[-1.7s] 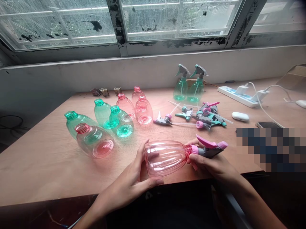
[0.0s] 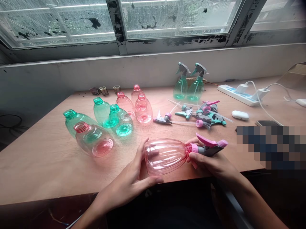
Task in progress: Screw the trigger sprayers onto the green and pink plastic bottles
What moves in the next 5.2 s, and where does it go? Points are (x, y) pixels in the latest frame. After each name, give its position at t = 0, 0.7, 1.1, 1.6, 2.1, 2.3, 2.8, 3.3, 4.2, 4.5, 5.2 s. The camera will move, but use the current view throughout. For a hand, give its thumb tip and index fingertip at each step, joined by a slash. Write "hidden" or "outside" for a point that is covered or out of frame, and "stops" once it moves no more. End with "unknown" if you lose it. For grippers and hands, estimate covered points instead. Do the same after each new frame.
left hand: (161, 177)/(147, 138) (160, 177)/(147, 139) (160, 177)/(148, 139) (159, 177)/(146, 138) (159, 177)/(146, 138) (160, 177)/(146, 138) (159, 176)/(146, 138) (160, 176)/(147, 138) (157, 174)/(146, 136) (157, 174)/(144, 136) (158, 171)/(144, 137)
right hand: (189, 152)/(188, 162) (188, 152)/(189, 162) (188, 152)/(189, 162) (188, 152)/(188, 159) (188, 152)/(188, 154) (188, 152)/(188, 152) (188, 152)/(188, 161) (189, 152)/(188, 161) (188, 152)/(185, 150) (188, 152)/(187, 158) (187, 151)/(194, 163)

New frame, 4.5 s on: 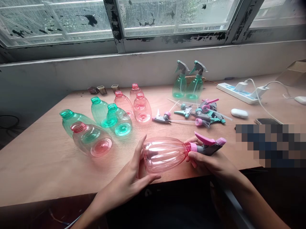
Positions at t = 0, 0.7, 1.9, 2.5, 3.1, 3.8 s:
right hand: (187, 151)/(186, 157) (186, 150)/(193, 162) (187, 151)/(187, 147) (186, 152)/(189, 154) (186, 154)/(186, 148) (182, 156)/(184, 151)

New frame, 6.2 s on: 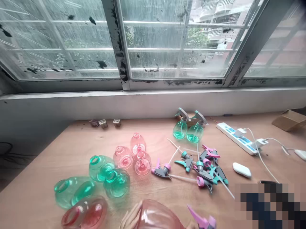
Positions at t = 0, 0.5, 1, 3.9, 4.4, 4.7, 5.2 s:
pink plastic bottle: hidden hidden outside (212, 151) (210, 148) (215, 147) (215, 147)
pink and grey trigger sprayer: hidden hidden outside (215, 127) (214, 126) (218, 126) (218, 126)

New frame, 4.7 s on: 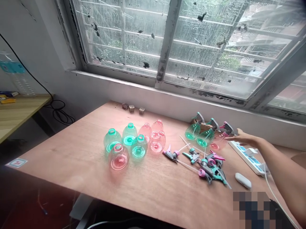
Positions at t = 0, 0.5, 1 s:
pink plastic bottle: (119, 158) (119, 158) (145, 167)
right hand: (227, 130)/(230, 130) (197, 149)/(208, 138) (168, 157)/(170, 147)

